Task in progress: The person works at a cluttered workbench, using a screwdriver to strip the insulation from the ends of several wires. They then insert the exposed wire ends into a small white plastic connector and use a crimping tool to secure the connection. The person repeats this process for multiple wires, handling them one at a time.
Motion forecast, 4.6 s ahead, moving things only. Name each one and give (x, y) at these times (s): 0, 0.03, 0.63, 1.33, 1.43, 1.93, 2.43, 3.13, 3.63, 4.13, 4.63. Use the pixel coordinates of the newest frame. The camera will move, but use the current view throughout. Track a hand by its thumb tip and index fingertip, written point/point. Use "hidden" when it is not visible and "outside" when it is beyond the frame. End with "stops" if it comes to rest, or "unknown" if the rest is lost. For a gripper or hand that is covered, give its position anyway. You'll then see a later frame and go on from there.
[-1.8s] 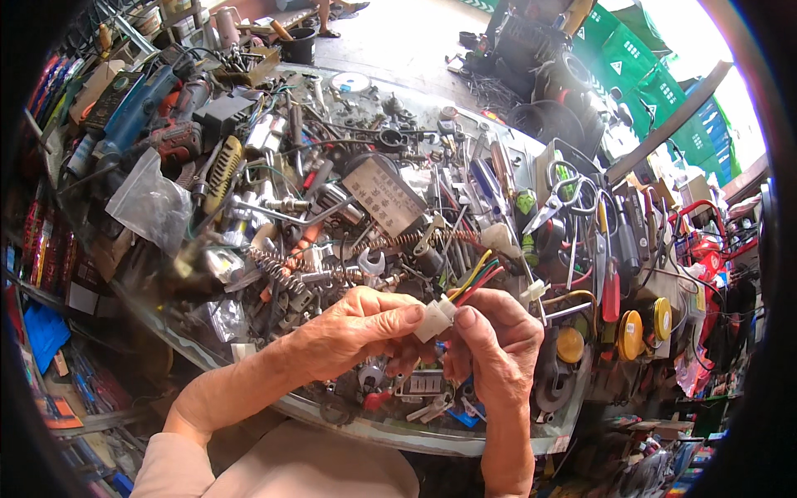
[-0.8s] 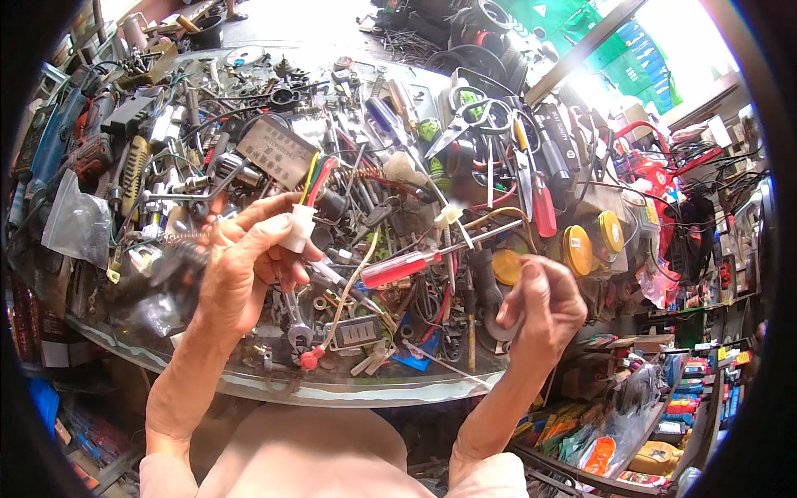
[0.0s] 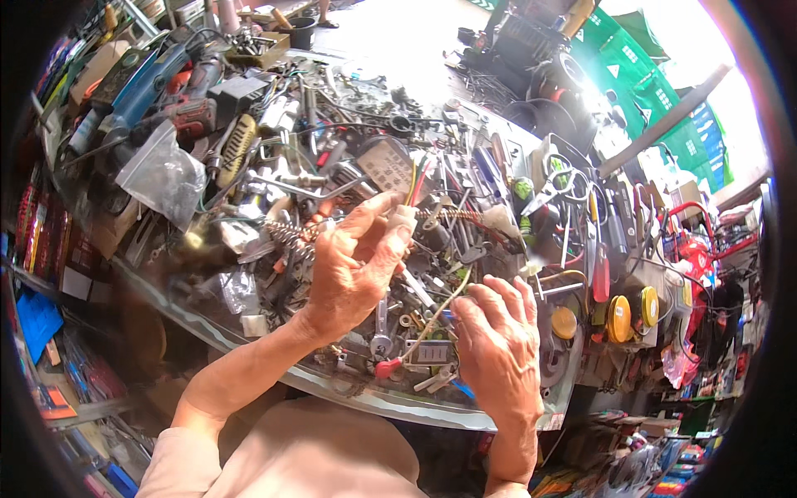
white connector with short red, yellow and green wires: (408, 207) (408, 204) (413, 202) (417, 212) (419, 213) (419, 213) (425, 213) (426, 218) (419, 221) (469, 282) (485, 284)
beige cable with red terminal boot: (430, 325) (430, 325) (430, 325) (419, 354) (425, 356) (431, 352) stops
yellowish connector on a black-sleeved cable: (194, 238) (194, 238) (194, 238) (194, 238) (194, 238) (194, 238) (194, 238) (194, 238) (194, 238) (194, 238) (178, 220)
left hand: (405, 232)/(401, 198) (405, 231)/(401, 198) (406, 227)/(403, 197) (410, 236)/(407, 208) (410, 238)/(407, 206) (409, 237)/(408, 205) (421, 235)/(416, 208) (418, 237)/(417, 216) (413, 235)/(415, 216) (448, 299)/(459, 270) (260, 248)/(267, 220)
right hand: (470, 323)/(464, 304) (470, 319)/(464, 299) (463, 286)/(464, 280) (440, 329)/(438, 319) (448, 322)/(449, 311) (412, 332)/(416, 321) (419, 326)/(414, 310) (419, 309)/(420, 294) (409, 307)/(407, 289) (485, 279)/(472, 289) (500, 278)/(484, 294)

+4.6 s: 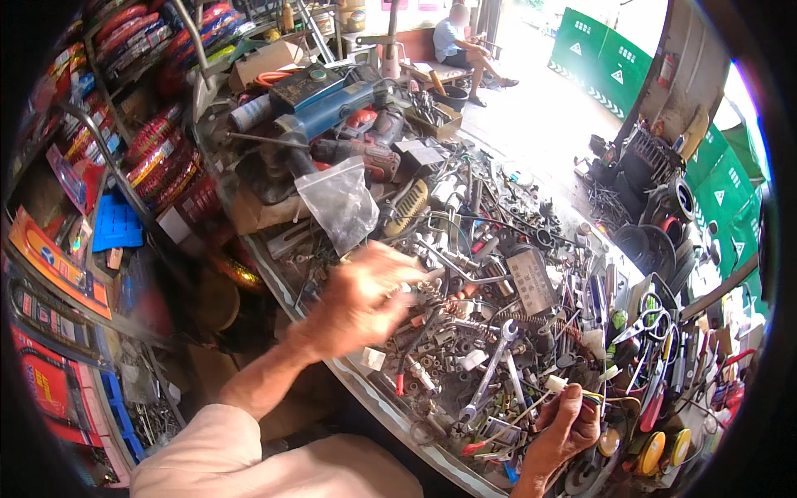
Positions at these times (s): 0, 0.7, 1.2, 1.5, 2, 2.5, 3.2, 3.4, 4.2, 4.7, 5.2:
white connector with short red, yellow and green wires: (567, 388) (525, 390) (533, 391) (549, 390) (572, 385) (562, 388) (515, 374) stops
beige cable with red terminal boot: (517, 420) (517, 420) (517, 420) (517, 420) (517, 420) (517, 420) (517, 420) (517, 420) (546, 396) (532, 388) (521, 392)
yellowish connector on a black-sleeved cable: (340, 245) (330, 213) (367, 180) (510, 286) (539, 363) (531, 314) (485, 213) (508, 264) (532, 297) (527, 310) (522, 321)
left hand: (410, 301)/(427, 282) (323, 206)/(334, 207) (338, 179)/(366, 161) (508, 295)/(521, 278) (532, 372)/(549, 356) (528, 321)/(534, 302) (486, 223)/(483, 206) (510, 268)/(514, 256) (521, 316)/(531, 296) (518, 343)/(530, 321) (507, 341)/(520, 325)
right hand: (580, 386)/(562, 397) (528, 386)/(524, 399) (534, 388)/(530, 395) (556, 387)/(546, 386) (575, 389)/(572, 384) (561, 391)/(567, 398) (527, 386)/(541, 385) (510, 412)/(524, 394) (565, 429)/(567, 409) (534, 416)/(545, 400) (531, 414)/(535, 402)

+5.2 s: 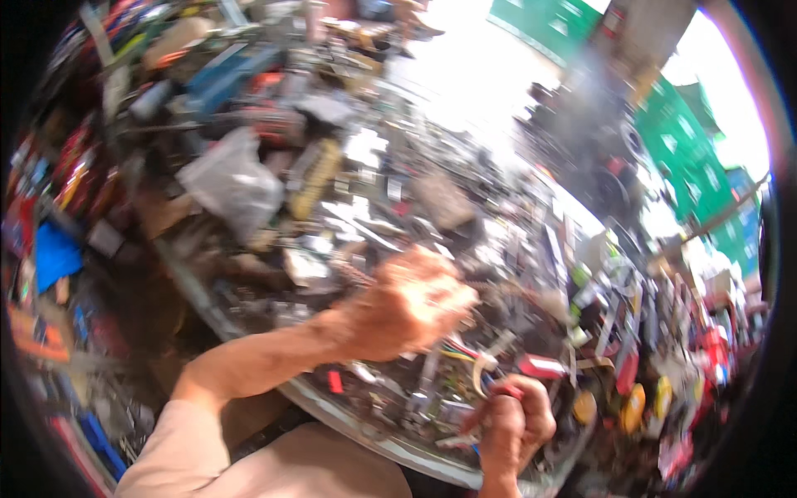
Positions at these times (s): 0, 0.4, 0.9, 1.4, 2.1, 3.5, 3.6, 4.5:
beige cable with red terminal boot: (478, 373) (447, 382) (439, 365) (435, 362) (437, 342) (503, 323) (502, 319) hidden
yellowish connector on a black-sleeved cable: (466, 295) (461, 304) (456, 299) (446, 295) (456, 278) (286, 78) (269, 88) (283, 137)
left hand: (455, 317)/(467, 298) (452, 312)/(467, 297) (446, 306)/(463, 292) (435, 301)/(455, 286) (444, 290)/(461, 273) (276, 87)/(289, 73) (254, 89)/(270, 80) (272, 126)/(287, 129)
right hand: (493, 399)/(496, 384) (376, 437)/(390, 422) (392, 420)/(406, 389) (398, 406)/(416, 373) (402, 422)/(417, 407) (486, 362)/(492, 363) (485, 357)/(492, 361) (406, 261)/(413, 247)

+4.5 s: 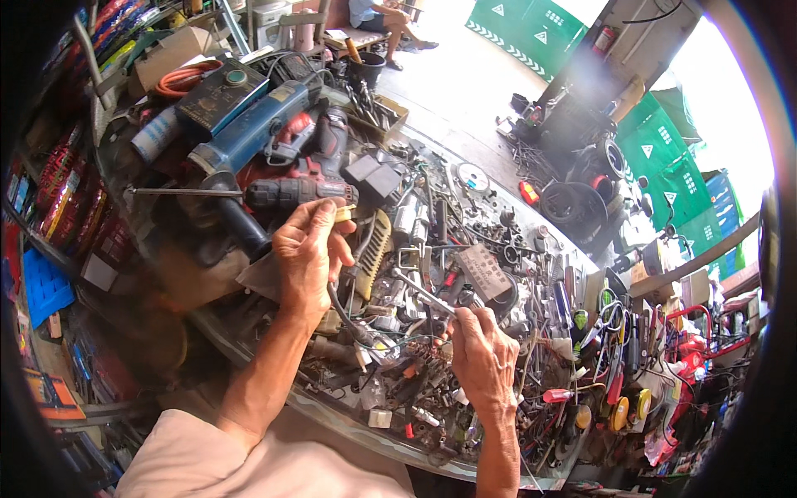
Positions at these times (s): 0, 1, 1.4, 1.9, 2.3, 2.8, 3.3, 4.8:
yellowish connector on a black-sleeved cable: (340, 214) (345, 218) (347, 220) (349, 220) (347, 220) (345, 221) (343, 220) (352, 225)
printed cardboard card: (483, 270) (483, 270) (482, 264) (466, 219) (417, 221) stops
round black horn with bracket: (499, 293) (499, 293) (499, 289) (499, 286) (499, 283) (514, 248) (437, 252) (441, 264)
L-shaped steel socket wrench: (430, 296) (485, 359) stops
left hand: (329, 202)/(342, 204) (332, 204)/(343, 207) (335, 207)/(348, 210) (335, 207)/(347, 209) (335, 207)/(347, 211) (331, 209)/(343, 211) (330, 209)/(340, 207) (343, 213)/(352, 212)
right hand: (457, 327)/(462, 316) (489, 365)/(504, 358) (483, 289)/(507, 260) (486, 227)/(486, 233) (486, 297)/(502, 270) (499, 258)/(522, 240) (421, 265)/(448, 253) (560, 323)/(560, 323)

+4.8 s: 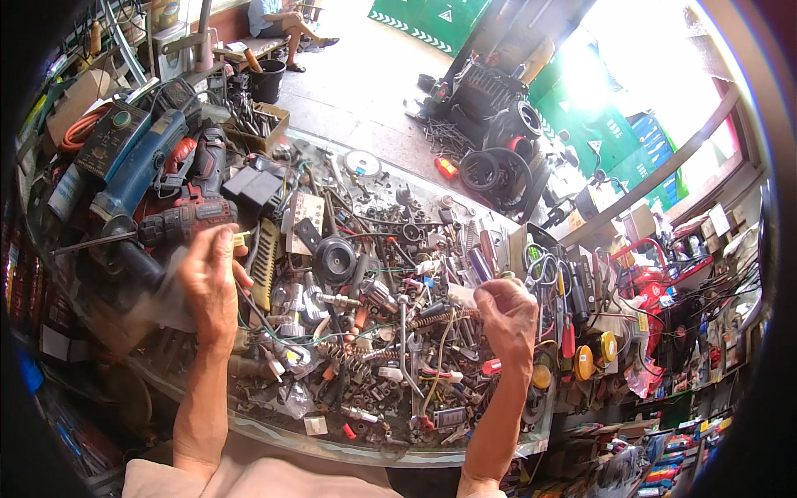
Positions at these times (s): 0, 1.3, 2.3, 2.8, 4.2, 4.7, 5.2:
yellowish connector on a black-sleeved cable: (237, 240) (241, 241) (237, 193) (390, 325) (384, 352) (370, 365) hidden
small whitish plastic wrapper: (463, 296) (515, 296) stops
white connector with long green lead: hidden (420, 288) (518, 329) (429, 338) (399, 351) (385, 361) (382, 364)
left hand: (223, 231)/(235, 228) (229, 231)/(239, 228) (225, 205)/(217, 177) (390, 334)/(393, 302) (373, 360)/(399, 340) (377, 372)/(387, 350) (369, 372)/(383, 359)
right hand: (481, 292)/(481, 291) (432, 292)/(439, 286) (525, 331)/(529, 314) (429, 348)/(438, 324) (395, 362)/(406, 343) (390, 371)/(395, 358) (387, 372)/(392, 359)

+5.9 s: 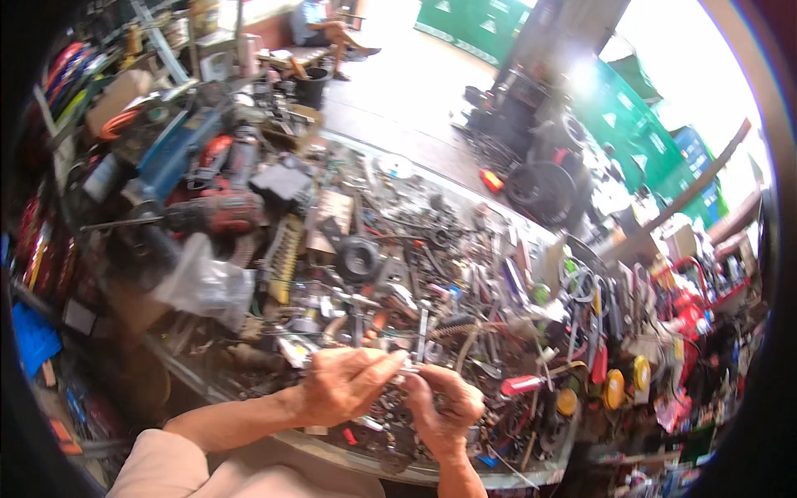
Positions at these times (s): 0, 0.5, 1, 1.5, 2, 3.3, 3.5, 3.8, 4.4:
yellowish connector on a black-sleeved cable: hidden (289, 309) (260, 313) (246, 212) (270, 216) (324, 290) (335, 296) (334, 298) (346, 312)
white connector with long green lead: (403, 365) (302, 296) (277, 286) (280, 172) (309, 175) (351, 267) (359, 275) (359, 278) (369, 295)
thick steel coil spring: (353, 355) (353, 355) (358, 360) (411, 327) (388, 319) (388, 319) (388, 319) (392, 320) (395, 320)
left hand: (383, 375)/(403, 355) (306, 310)/(291, 278) (289, 307)/(271, 271) (286, 210)/(278, 144) (316, 212)/(302, 153) (349, 284)/(347, 256) (354, 290)/(355, 264) (354, 292)/(358, 265) (350, 304)/(366, 282)
right hand: (409, 376)/(415, 368) (410, 371)/(410, 369) (366, 379)/(382, 359) (419, 358)/(433, 350) (396, 380)/(400, 373) (385, 393)/(386, 372) (384, 393)/(389, 378) (422, 368)/(437, 363) (378, 409)/(369, 396)

